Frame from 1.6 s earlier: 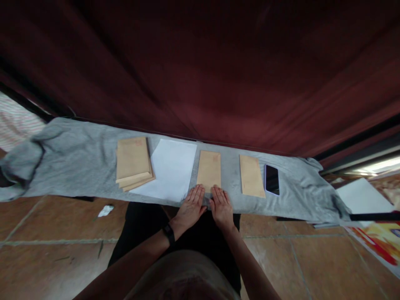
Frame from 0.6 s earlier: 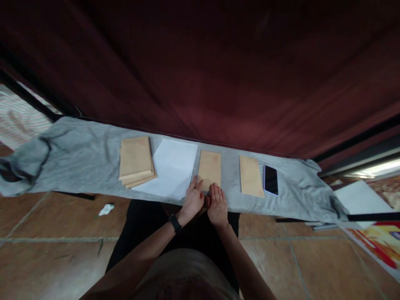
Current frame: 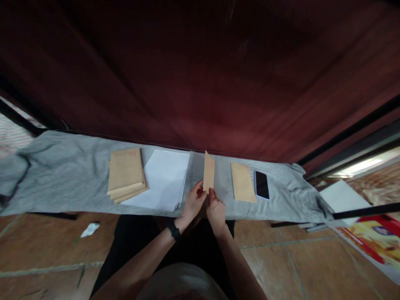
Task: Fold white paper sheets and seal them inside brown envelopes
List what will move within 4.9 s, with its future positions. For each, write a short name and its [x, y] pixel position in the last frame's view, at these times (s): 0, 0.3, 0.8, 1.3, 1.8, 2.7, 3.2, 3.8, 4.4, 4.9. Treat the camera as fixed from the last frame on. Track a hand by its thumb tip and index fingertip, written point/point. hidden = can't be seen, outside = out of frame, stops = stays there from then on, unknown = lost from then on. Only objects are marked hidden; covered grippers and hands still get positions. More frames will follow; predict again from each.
left hand: [205, 192]/[206, 183] [205, 192]/[206, 190] [198, 195]/[197, 196] [205, 180]/[207, 174] [212, 174]/[216, 168] [212, 196]/[218, 189] [210, 209]/[218, 197] [209, 216]/[212, 205] [210, 219]/[215, 202] [211, 220]/[216, 203]
right hand: [210, 196]/[208, 191] [217, 194]/[215, 196] [211, 203]/[206, 200] [211, 210]/[206, 200] [211, 209]/[206, 199] [213, 210]/[209, 204] [215, 208]/[210, 207] [210, 198]/[205, 190] [209, 172]/[209, 163] [197, 179]/[193, 172]

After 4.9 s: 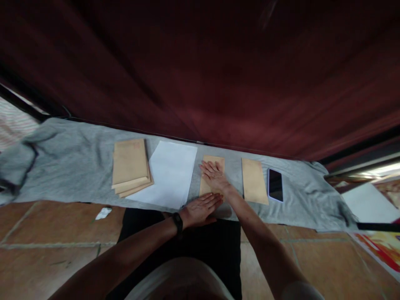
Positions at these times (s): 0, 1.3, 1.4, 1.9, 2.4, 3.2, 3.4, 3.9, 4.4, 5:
left hand: [217, 221]/[223, 203] [212, 220]/[216, 205] [211, 219]/[215, 204] [216, 199]/[219, 187] [223, 178]/[225, 169] [215, 211]/[221, 198] [215, 211]/[221, 198] [214, 209]/[219, 194] [205, 191]/[203, 182] [205, 191]/[204, 183]
right hand: [203, 175]/[199, 167] [215, 209]/[214, 194] [217, 211]/[216, 196] [220, 215]/[218, 201] [221, 213]/[218, 201] [227, 206]/[225, 196] [224, 201]/[224, 195] [221, 195]/[221, 199] [224, 196]/[223, 198] [221, 190]/[221, 180]

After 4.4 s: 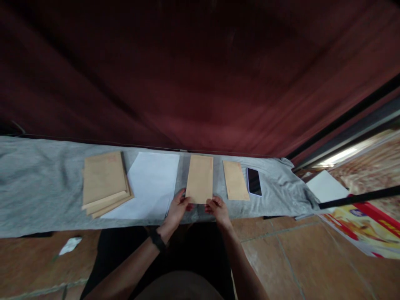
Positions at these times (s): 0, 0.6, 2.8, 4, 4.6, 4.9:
brown envelope: [200, 178] [199, 182] [217, 178] [237, 180] stops
left hand: [190, 197]/[188, 189] [190, 197]/[188, 190] [193, 199]/[191, 196] stops
right hand: [208, 198]/[208, 201] [205, 194]/[205, 184] [217, 197]/[217, 203] [240, 196]/[241, 201] stops

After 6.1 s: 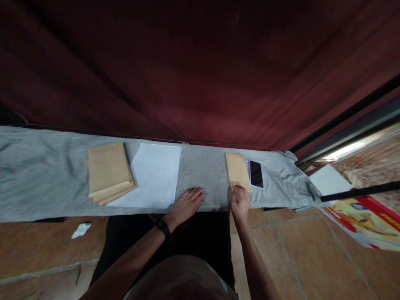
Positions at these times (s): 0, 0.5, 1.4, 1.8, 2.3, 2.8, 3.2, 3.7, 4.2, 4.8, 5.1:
white paper sheet: [155, 173] [155, 173] [155, 173] [155, 173] [153, 176] [154, 176] [174, 175] [187, 178] [202, 175] stops
left hand: [201, 203]/[205, 197] [189, 197]/[186, 183] [178, 195]/[172, 185] [173, 207]/[165, 191] [167, 208]/[168, 196] [160, 204]/[169, 193] [188, 202]/[195, 192] [201, 200]/[207, 191] [189, 200]/[197, 189] [197, 204]/[196, 190] [200, 180]/[200, 170]
right hand: [234, 192]/[232, 189] [215, 192]/[212, 186] [202, 194]/[199, 188] [202, 194]/[199, 187] [202, 194]/[199, 188] [202, 194]/[200, 188] [203, 192]/[200, 188] [213, 188]/[211, 182] [225, 188]/[223, 182] [215, 189]/[212, 181] [205, 181]/[201, 170]

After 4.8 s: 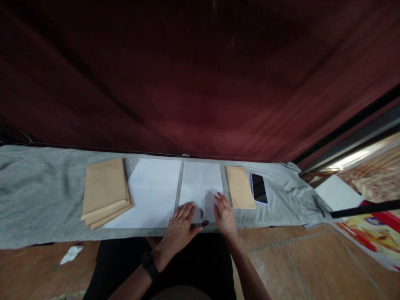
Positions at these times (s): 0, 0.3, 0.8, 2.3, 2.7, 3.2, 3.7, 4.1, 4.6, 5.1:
white paper sheet: [202, 191] [201, 191] [201, 191] [201, 191] [201, 191] [201, 191] [201, 189] [200, 197] [202, 201] [201, 200]
left hand: [198, 224]/[197, 208] [201, 197]/[201, 186] [196, 193]/[191, 180] [198, 216]/[200, 202] [193, 224]/[194, 208] [186, 223]/[196, 212] [185, 217]/[194, 212] [180, 228]/[191, 221] [176, 226]/[186, 224] [182, 218]/[182, 219]
right hand: [217, 207]/[214, 197] [206, 197]/[202, 185] [210, 190]/[213, 180] [206, 210]/[206, 197] [211, 215]/[212, 201] [212, 214]/[212, 202] [209, 225]/[212, 208] [221, 227]/[214, 219] [224, 228]/[218, 223] [225, 217]/[223, 222]

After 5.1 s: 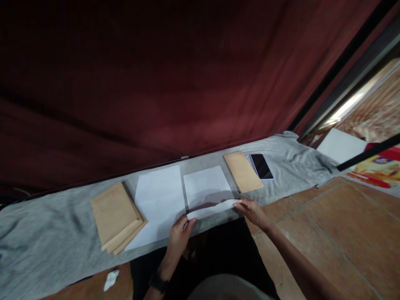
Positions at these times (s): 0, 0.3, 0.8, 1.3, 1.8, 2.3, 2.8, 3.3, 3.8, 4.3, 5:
white paper sheet: [208, 196] [208, 193] [207, 188] [205, 187] stops
left hand: [194, 219]/[195, 220] [191, 208]/[192, 213] [190, 200]/[188, 205] [189, 197]/[188, 208] [188, 196]/[188, 204] [189, 194]/[188, 204] [188, 193]/[187, 199] [188, 193]/[186, 198] [188, 193]/[185, 197] [188, 193]/[185, 197] [202, 193]/[201, 183]
right hand: [235, 204]/[234, 209] [231, 194]/[230, 197] [227, 189]/[230, 192] [224, 185]/[227, 187] [223, 182]/[226, 184] [221, 179]/[224, 179] [220, 175]/[223, 176] [220, 174]/[223, 173] [220, 173]/[223, 171] [205, 186]/[206, 176] [206, 188]/[207, 178]

